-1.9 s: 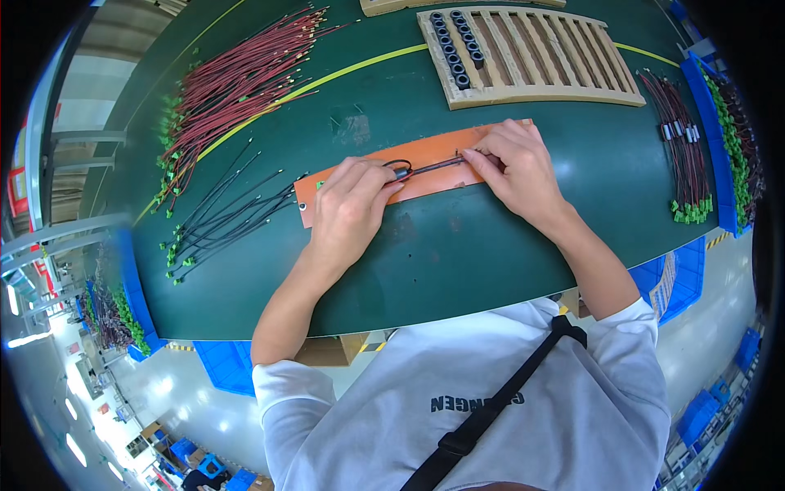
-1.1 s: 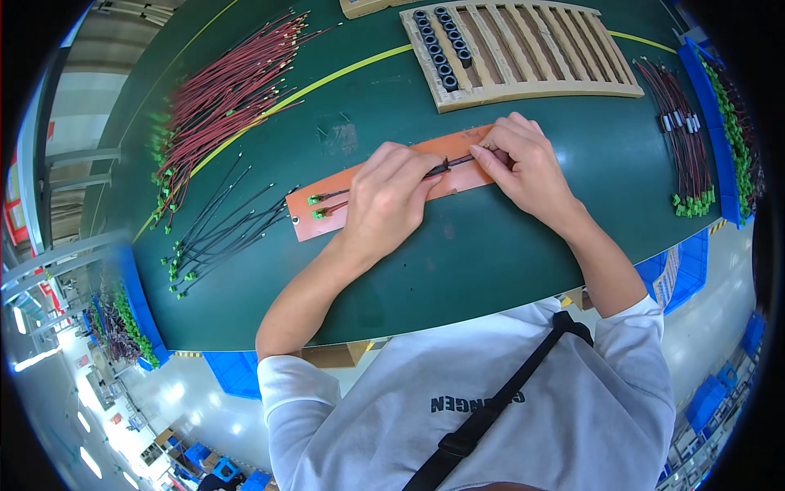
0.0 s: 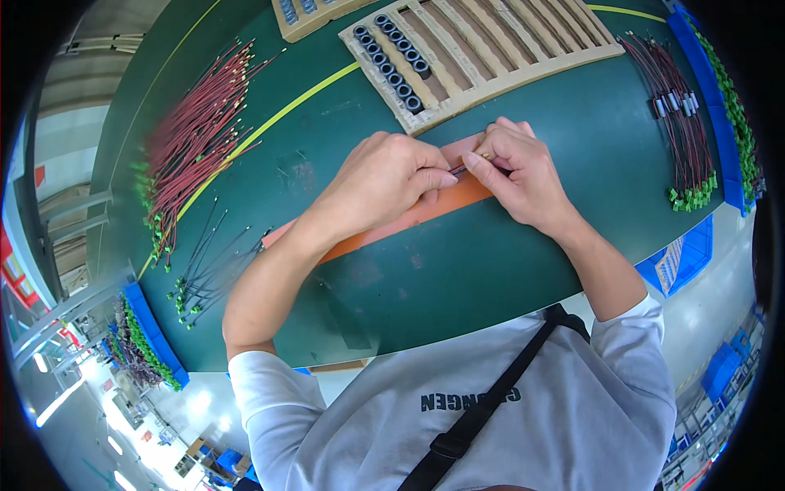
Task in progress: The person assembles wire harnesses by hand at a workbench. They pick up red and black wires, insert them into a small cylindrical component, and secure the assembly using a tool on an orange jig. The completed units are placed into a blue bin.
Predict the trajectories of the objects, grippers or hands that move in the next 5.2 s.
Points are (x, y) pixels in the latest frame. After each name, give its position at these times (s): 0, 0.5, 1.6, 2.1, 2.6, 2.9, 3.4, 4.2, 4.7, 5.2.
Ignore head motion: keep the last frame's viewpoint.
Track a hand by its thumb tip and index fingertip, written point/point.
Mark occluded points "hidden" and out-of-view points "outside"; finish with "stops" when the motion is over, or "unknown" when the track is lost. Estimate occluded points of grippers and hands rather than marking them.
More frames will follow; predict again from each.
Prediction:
red and black wire harness with ferrite core: (451, 173) (456, 159) (449, 157) (383, 193) (384, 202) (382, 205) (380, 211) (386, 225) stops
slotted wooden tray with dark ferrite cores: (478, 43) (484, 35) (470, 29) stops
left hand: (448, 179)/(442, 179) (449, 166)/(442, 174) (446, 167)/(438, 181) (386, 202)/(398, 182) (378, 206)/(390, 191) (381, 206)/(394, 193) (389, 225)/(395, 193) (392, 238)/(398, 206) stops
right hand: (468, 156)/(486, 168) (519, 83)/(522, 63) (449, 162)/(473, 167) (445, 147)/(466, 148) (434, 136)/(457, 149) (436, 133)/(459, 150) (432, 142)/(445, 156) (449, 136)/(434, 161) (432, 150)/(420, 158) (451, 136)/(427, 153)

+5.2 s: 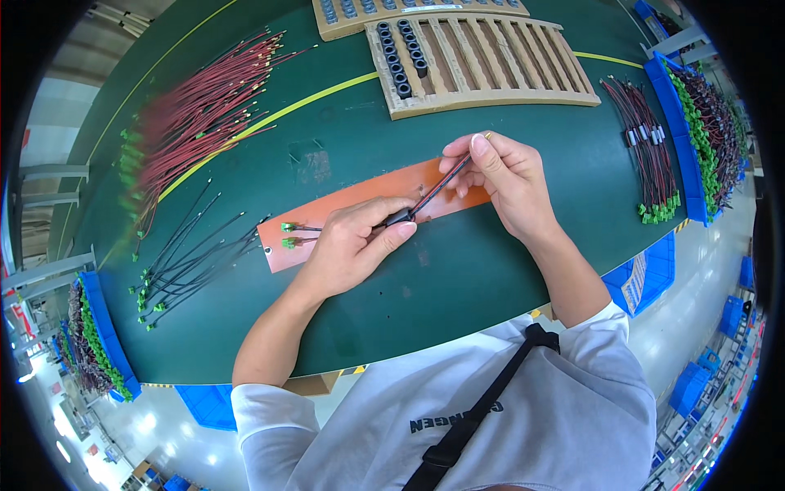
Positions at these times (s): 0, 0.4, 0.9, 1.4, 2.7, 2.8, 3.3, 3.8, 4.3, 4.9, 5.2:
red and black wire harness with ferrite core: (400, 217) (409, 219) (398, 210) (399, 220) (662, 133) (654, 135) hidden hidden hidden hidden hidden
red wire with green connector: hidden hidden hidden hidden hidden hidden hidden (154, 185) (95, 196) (170, 230) (89, 281)
dark cylindrical ferrite core: (421, 66) (421, 66) (421, 66) (421, 66) (421, 66) (421, 66) (421, 66) (421, 66) (421, 66) (430, 70) (440, 72)
left hand: (408, 229)/(413, 207) (406, 225)/(418, 201) (399, 221)/(393, 182) (391, 229)/(386, 190) (439, 276)/(459, 268) (438, 276)/(458, 267) (422, 292)/(438, 284) (159, 199)/(157, 196) (93, 223)/(93, 220) (162, 239)/(160, 231) (98, 272)/(95, 261)
right hand: (477, 139)/(448, 154) (483, 135)/(455, 161) (428, 201)/(404, 179) (423, 207)/(394, 207) (664, 119)/(665, 112) (660, 112)/(660, 104) (422, 67)/(432, 58) (435, 69)/(443, 62) (435, 70)/(444, 63) (437, 68)/(446, 61) (446, 57)/(450, 54)

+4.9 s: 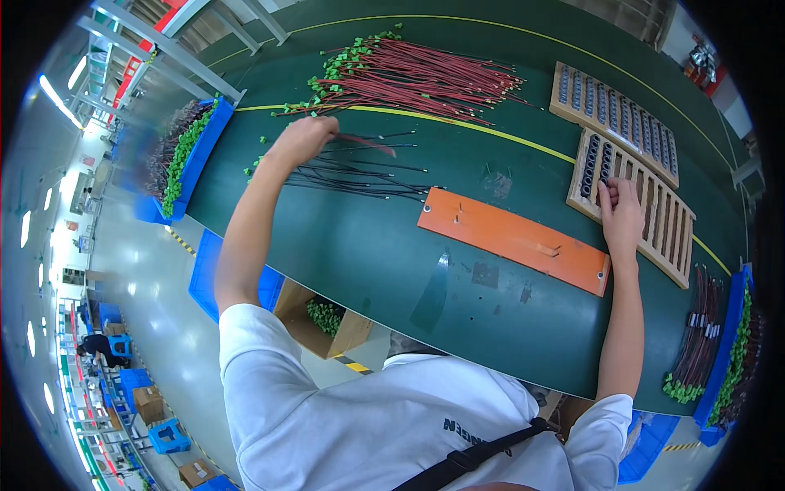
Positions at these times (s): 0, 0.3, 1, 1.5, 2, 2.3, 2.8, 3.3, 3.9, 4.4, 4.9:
red wire with green connector: (341, 135) (250, 103) (522, 235) (522, 262) (517, 250) (510, 252) (501, 247) (503, 243) (503, 257) (533, 253) (547, 241)
black wire with green connector: hidden (257, 122) (520, 235) (519, 260) (506, 246) (504, 243) (493, 243) (497, 243) (503, 258) (521, 255) (546, 238)
dark cylindrical ferrite core: (604, 183) (607, 188) (571, 249) (607, 246) (605, 257) (602, 254) (582, 260) (607, 238) (555, 258) (574, 255) (521, 228)
left hand: (329, 135)/(333, 129) (264, 105)/(268, 95) (517, 237)/(511, 246) (517, 259)/(515, 267) (504, 247)/(501, 257) (506, 245)/(504, 252) (524, 247)/(525, 251) (522, 246)/(525, 239) (531, 261)/(533, 260) (502, 262)/(502, 257) (442, 216)/(455, 205)
right hand: (604, 185)/(611, 184) (612, 182)/(616, 182) (557, 250)/(550, 231) (604, 237)/(588, 222) (597, 245)/(581, 236) (597, 234)/(581, 232) (572, 242)/(559, 244) (611, 236)/(606, 233) (567, 252)/(544, 245) (586, 253)/(553, 249) (540, 225)/(510, 218)

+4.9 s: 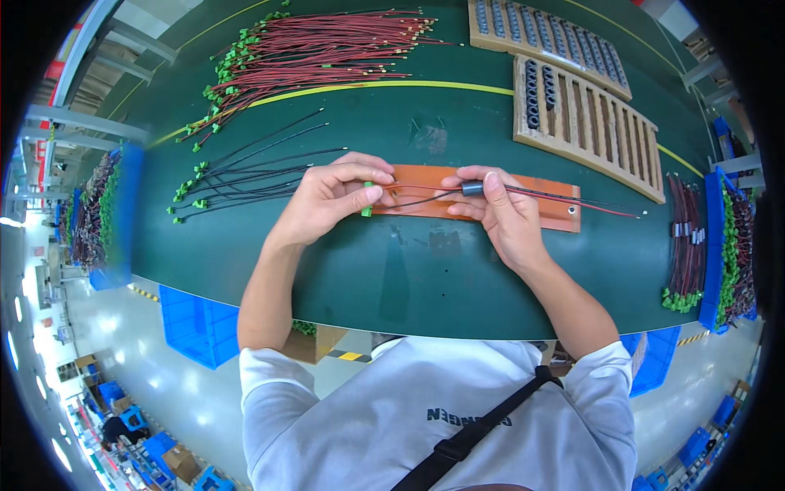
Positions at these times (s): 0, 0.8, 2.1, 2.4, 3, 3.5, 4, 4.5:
red wire with green connector: (505, 189) (508, 190) (491, 192) (491, 186) (443, 181) (435, 170) (438, 132) (436, 142)
black wire with green connector: (503, 187) (500, 192) (495, 196) (502, 188) (446, 182) (430, 167) (433, 131) (431, 140)
dark cylindrical ferrite core: (472, 188) (467, 198) (475, 192) (470, 187) (456, 195) (468, 195) (457, 197) (457, 197)
left hand: (377, 195)/(389, 177) (389, 185)/(390, 152) (389, 198)/(389, 183) (392, 199)/(392, 174) (420, 183)/(443, 156) (329, 144)/(339, 125) (418, 190)/(415, 184) (414, 199)/(408, 193)
right hand: (492, 174)/(456, 174) (484, 182)/(459, 187) (474, 191)/(465, 168) (466, 188)/(452, 168) (445, 202)/(447, 196) (452, 188)/(451, 194) (458, 172)/(450, 188) (457, 171)/(454, 191)

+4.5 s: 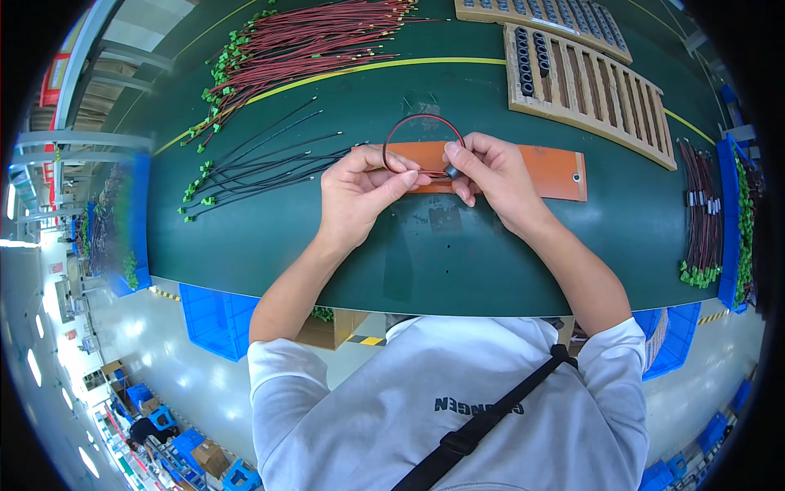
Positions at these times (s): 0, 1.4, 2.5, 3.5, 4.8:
red wire with green connector: (426, 117) (431, 138) (490, 166) (494, 161) (485, 172)
black wire with green connector: (421, 115) (416, 146) (487, 168) (491, 162) (478, 181)
dark cylindrical ferrite core: (453, 171) (450, 171) (465, 168) (469, 165) (471, 171)
left hand: (409, 176)/(401, 169) (446, 182)/(442, 178) (496, 169)/(499, 172) (492, 165)/(496, 172) (458, 179)/(463, 173)
right hand: (450, 143)/(450, 165) (459, 156)/(455, 150) (533, 154)/(529, 153) (521, 157)/(515, 163) (531, 169)/(541, 175)

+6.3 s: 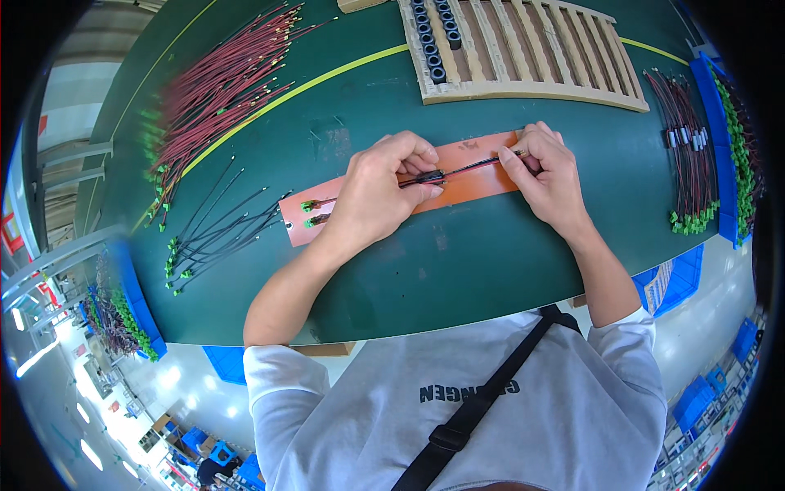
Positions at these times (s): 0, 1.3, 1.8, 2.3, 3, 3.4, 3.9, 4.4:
red wire with green connector: (420, 180) (489, 158) (487, 157) (493, 153) (443, 173) (425, 193) (434, 192) (429, 184)
black wire with green connector: (420, 183) (489, 161) (487, 159) (492, 155) (441, 175) (424, 191) (433, 194) (428, 186)
dark cylindrical ferrite core: (432, 178) hidden hidden hidden (431, 174) (414, 193) (422, 197) (417, 187)
left hand: (436, 189)/(431, 157) (479, 162)/(480, 158) (488, 162)/(481, 173) (489, 159)/(483, 166) (436, 174)/(444, 153) (414, 206)/(426, 181) (425, 213)/(425, 190) (418, 198)/(424, 185)
right hand: (503, 153)/(519, 165) (501, 152)/(516, 164) (497, 145)/(512, 159) (502, 138)/(520, 154) (506, 136)/(524, 149) (495, 169)/(526, 168) (502, 132)/(521, 153) (485, 135)/(477, 130)

